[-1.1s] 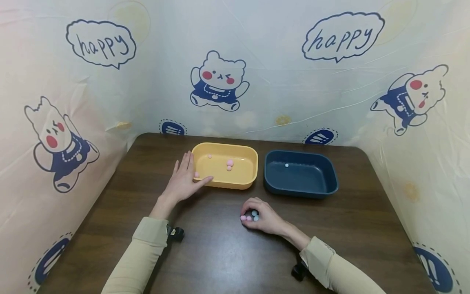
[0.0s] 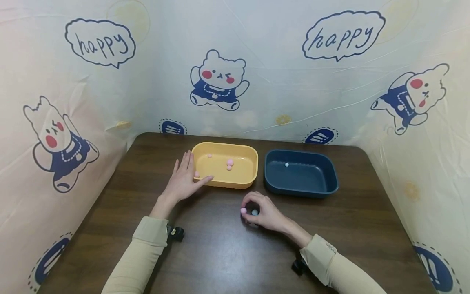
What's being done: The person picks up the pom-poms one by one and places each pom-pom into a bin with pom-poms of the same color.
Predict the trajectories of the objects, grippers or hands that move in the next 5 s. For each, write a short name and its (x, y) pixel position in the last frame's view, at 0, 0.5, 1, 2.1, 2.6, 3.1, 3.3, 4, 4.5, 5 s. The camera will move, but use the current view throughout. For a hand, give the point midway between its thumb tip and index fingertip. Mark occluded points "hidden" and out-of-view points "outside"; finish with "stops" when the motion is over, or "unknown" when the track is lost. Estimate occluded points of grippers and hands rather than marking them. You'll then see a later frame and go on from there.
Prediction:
small pink pom-pom: (243, 211) (243, 203) (242, 194) (238, 176) (238, 170) (237, 165) (236, 163) (238, 168) stops
right hand: (235, 212) (235, 204) (232, 196) (229, 177) (229, 171) (229, 165) (228, 163) (231, 162) (239, 171) (243, 187)

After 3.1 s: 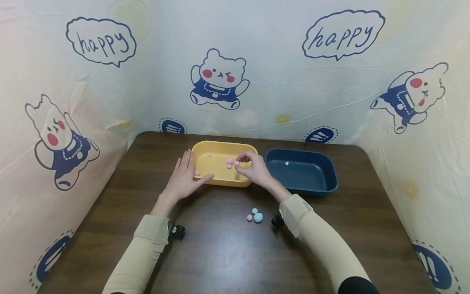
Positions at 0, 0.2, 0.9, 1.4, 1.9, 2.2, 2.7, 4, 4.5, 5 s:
right hand: (229, 164) (229, 162) (231, 161) (239, 170) (244, 185) (244, 193) (243, 207) (242, 219) (242, 218) (242, 214)

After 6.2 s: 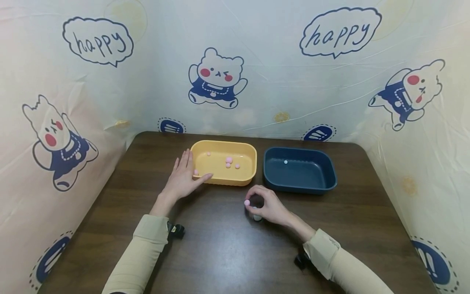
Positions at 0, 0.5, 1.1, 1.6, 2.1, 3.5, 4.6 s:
small pink pom-pom: (247, 203) (243, 195) (238, 185) (237, 172) (230, 164) stops
right hand: (238, 204) (234, 196) (230, 187) (229, 174) (223, 165) (232, 150) (282, 167)

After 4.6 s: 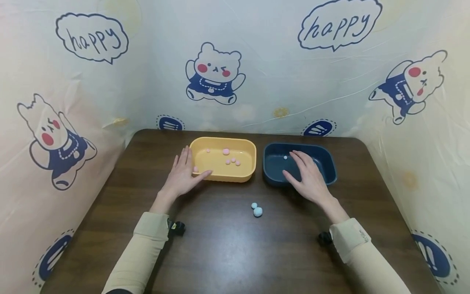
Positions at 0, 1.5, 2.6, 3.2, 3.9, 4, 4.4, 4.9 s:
right hand: (281, 163) (314, 164) unknown

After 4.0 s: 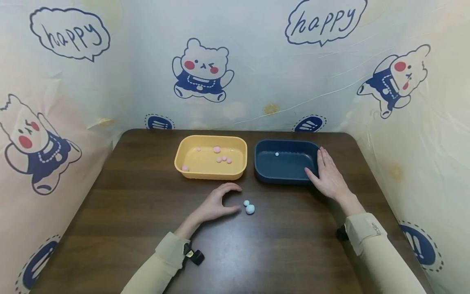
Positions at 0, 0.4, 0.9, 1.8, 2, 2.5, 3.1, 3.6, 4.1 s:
small light blue pom-pom: (246, 203) (246, 203) (246, 203) (246, 203) (246, 203) (244, 200) (243, 199) (245, 198) (251, 193)
left hand: (235, 199) (241, 200) (241, 203) (241, 205) (241, 204) (240, 202) (239, 200) (241, 200) (246, 194)

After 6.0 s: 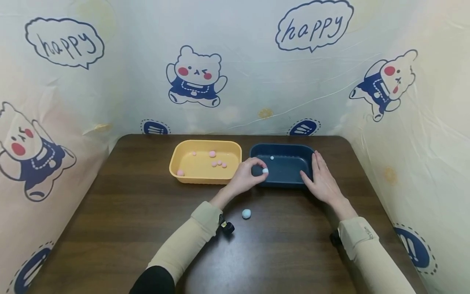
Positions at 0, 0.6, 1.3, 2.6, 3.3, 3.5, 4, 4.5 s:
left hand: (260, 172) (265, 165) (267, 161) (253, 185) (240, 206) (241, 208) (241, 213) (241, 217)

